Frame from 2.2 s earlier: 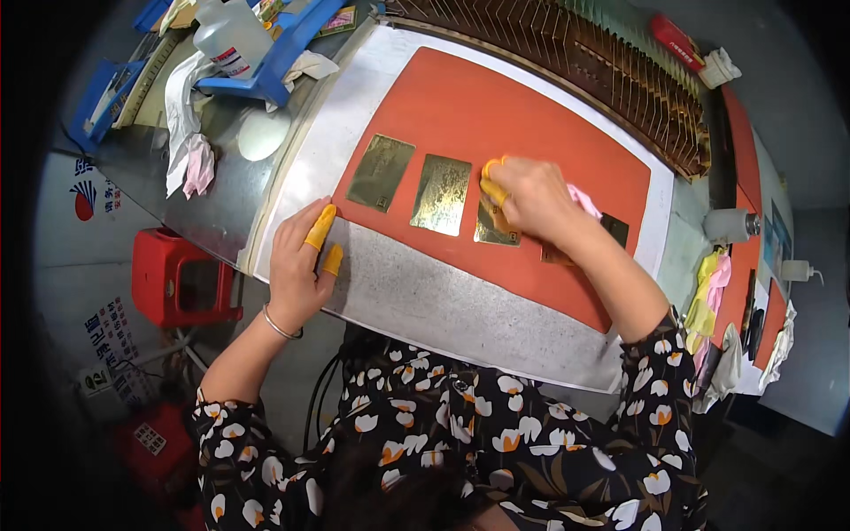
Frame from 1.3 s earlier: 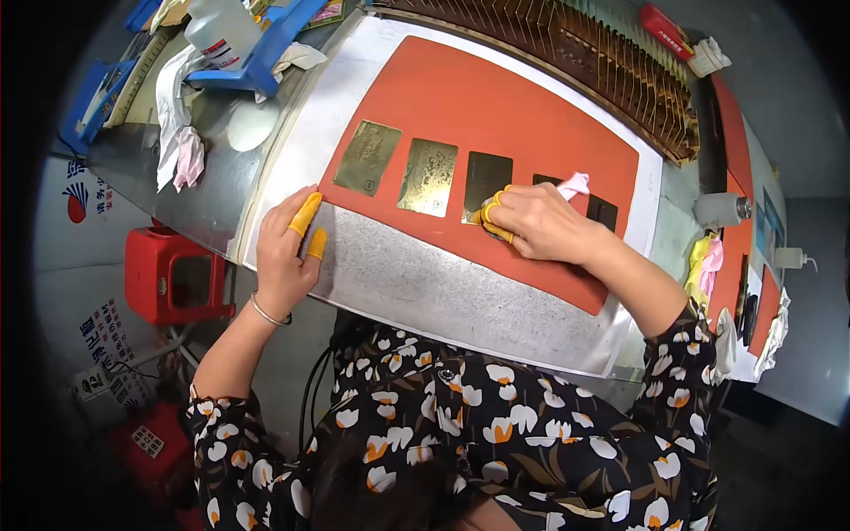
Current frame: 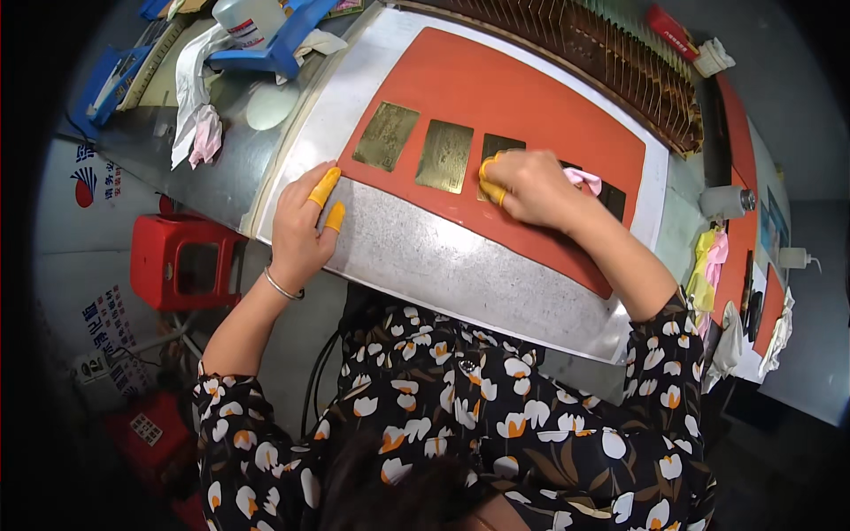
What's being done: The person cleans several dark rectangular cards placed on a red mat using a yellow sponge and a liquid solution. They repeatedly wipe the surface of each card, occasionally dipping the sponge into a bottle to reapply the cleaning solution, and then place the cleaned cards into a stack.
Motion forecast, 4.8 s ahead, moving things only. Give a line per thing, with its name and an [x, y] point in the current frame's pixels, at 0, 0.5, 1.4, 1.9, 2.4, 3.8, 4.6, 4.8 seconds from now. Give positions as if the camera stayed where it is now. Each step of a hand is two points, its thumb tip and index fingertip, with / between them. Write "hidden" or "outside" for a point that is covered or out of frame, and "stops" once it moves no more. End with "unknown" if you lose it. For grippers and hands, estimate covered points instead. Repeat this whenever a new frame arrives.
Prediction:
round dark wiping pad with pink cloth: [578, 179] [563, 188] [486, 189] [591, 271] [620, 223] hidden hidden hidden
dark glossy gold metal card: [570, 169] [570, 169] [570, 169] [570, 192] [561, 196] [555, 195] stops
left hand: [332, 211]/[336, 173] [332, 209]/[336, 172] [441, 144]/[459, 105] [533, 215]/[541, 142] [500, 275]/[524, 216] [489, 305]/[506, 247] stops
right hand: [493, 189]/[496, 187] [493, 233]/[502, 231] [485, 192]/[495, 187] [586, 255]/[589, 255] [550, 188]/[555, 182] [549, 201]/[548, 197] [554, 201]/[556, 199] [568, 183]/[565, 177]

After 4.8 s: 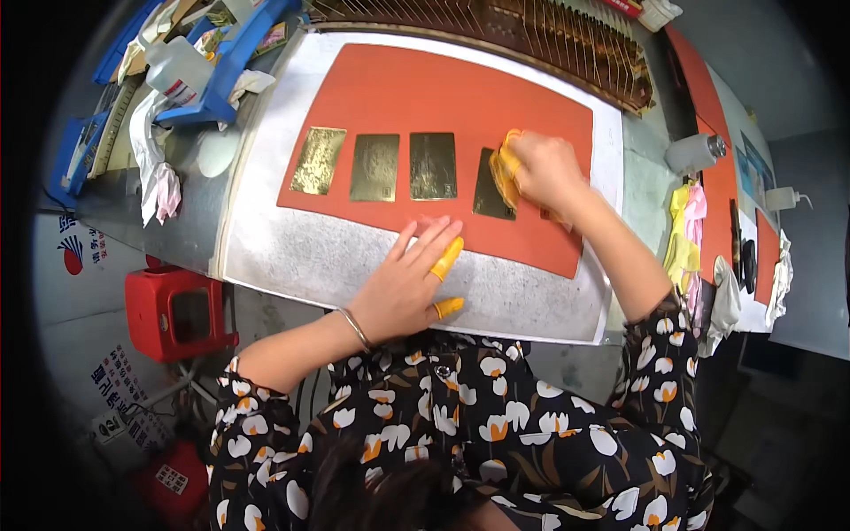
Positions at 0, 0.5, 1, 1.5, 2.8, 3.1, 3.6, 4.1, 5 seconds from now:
round dark wiping pad with pink cloth: hidden [574, 229] [588, 220] [591, 216] hidden hidden hidden hidden [490, 241]
dark glossy gold metal card: [495, 185] [496, 184] [493, 184] [493, 184] [494, 161] [495, 160] [496, 163] [492, 163] [492, 154]
left hand: [448, 302]/[455, 241] [449, 302]/[453, 247] [447, 302]/[449, 247] [445, 302]/[448, 249] [441, 309]/[450, 258] [446, 311]/[451, 256] [444, 313]/[450, 260] [452, 308]/[448, 264] [442, 301]/[449, 246]
right hand: [512, 167]/[507, 161] [499, 241]/[503, 234] [517, 207]/[518, 205] [517, 211]/[519, 208] [493, 119]/[504, 118] [492, 126]/[503, 125] [501, 129]/[505, 126] [495, 148]/[499, 143] [496, 241]/[497, 237]

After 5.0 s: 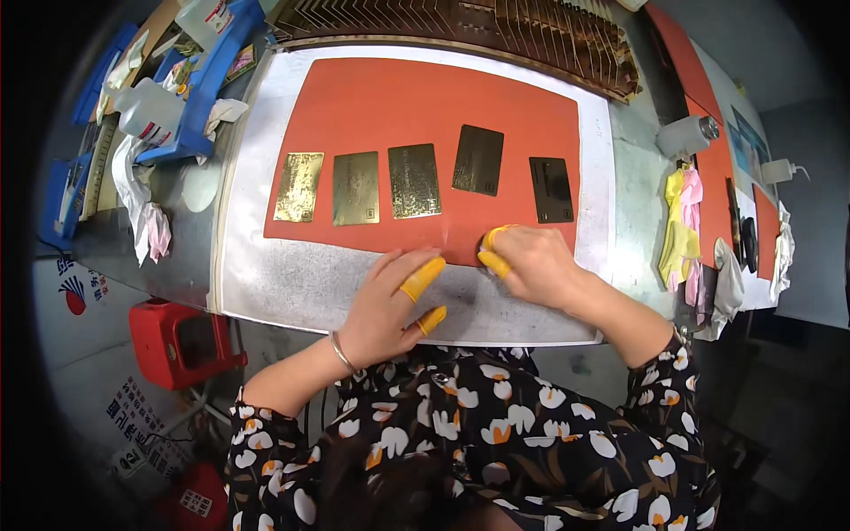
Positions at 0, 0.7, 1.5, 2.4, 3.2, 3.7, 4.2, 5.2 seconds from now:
round dark wiping pad with pink cloth: [483, 251] [492, 187] [510, 118] [615, 255] [226, 46] [187, 47] [173, 56] [630, 203]
dark glossy gold metal card: [551, 189] [551, 189] [551, 189] [553, 207] hidden hidden hidden [550, 208]
left hand: [440, 316]/[441, 261] [454, 255]/[445, 195] [379, 239]/[379, 193] [541, 231]/[542, 166] [160, 123]/[116, 142] [185, 106]/[156, 108] [185, 105]/[159, 109] [243, 190]/[217, 156]
right hand: [489, 250]/[490, 246] [484, 191]/[487, 185] [494, 127]/[500, 122] [624, 227]/[617, 222] [203, 24]/[195, 36] [170, 23]/[158, 31] [159, 29]/[144, 37] [606, 189]/[605, 182]

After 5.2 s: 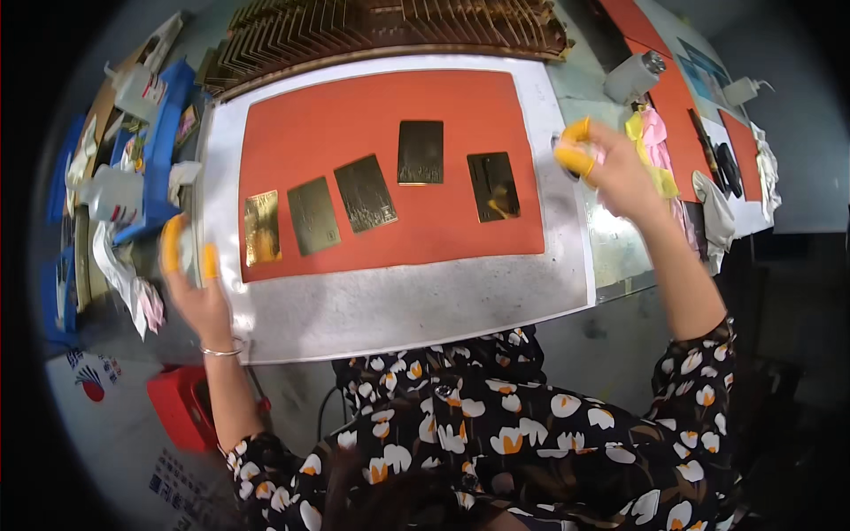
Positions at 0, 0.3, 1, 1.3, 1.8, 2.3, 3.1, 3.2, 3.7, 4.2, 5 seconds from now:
round dark wiping pad with pink cloth: [574, 157] [548, 181] [551, 138] hidden hidden hidden [540, 200] [521, 276] [565, 248] [571, 243] [584, 245]
dark glossy gold metal card: [494, 186] [481, 182] [486, 187] [482, 188] [482, 183] [482, 183] [482, 183] [482, 183] [486, 191] [472, 181] hidden
left hand: [209, 252]/[178, 228] [399, 299]/[398, 256] [432, 313]/[420, 263] [432, 313]/[419, 266] [429, 311]/[416, 264] [432, 314]/[421, 265] [420, 270]/[414, 223] [443, 241]/[436, 171] [481, 217]/[483, 142] [459, 201]/[454, 119] [405, 101]/[397, 13]
right hand: [544, 150]/[543, 143] [478, 206]/[484, 201] [482, 164]/[478, 162] [496, 188]/[493, 186] [511, 216]/[510, 214] [523, 268]/[523, 263] [499, 263]/[496, 255] [531, 281]/[528, 277] [557, 245]/[560, 239] [561, 241]/[566, 237] [574, 240]/[577, 239]

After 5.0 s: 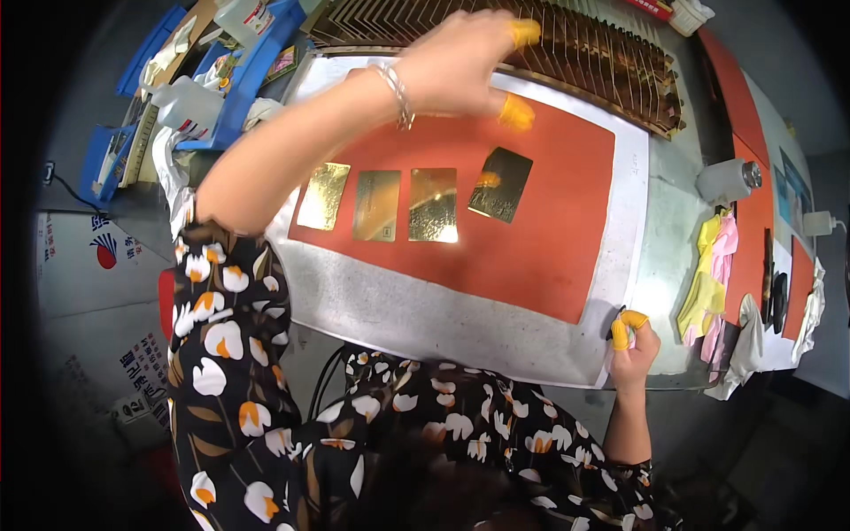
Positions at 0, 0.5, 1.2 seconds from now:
dark glossy gold metal card: [501, 185] [498, 191] [521, 220]
left hand: [511, 128]/[532, 32] [487, 217]/[509, 138] [505, 247]/[531, 168]

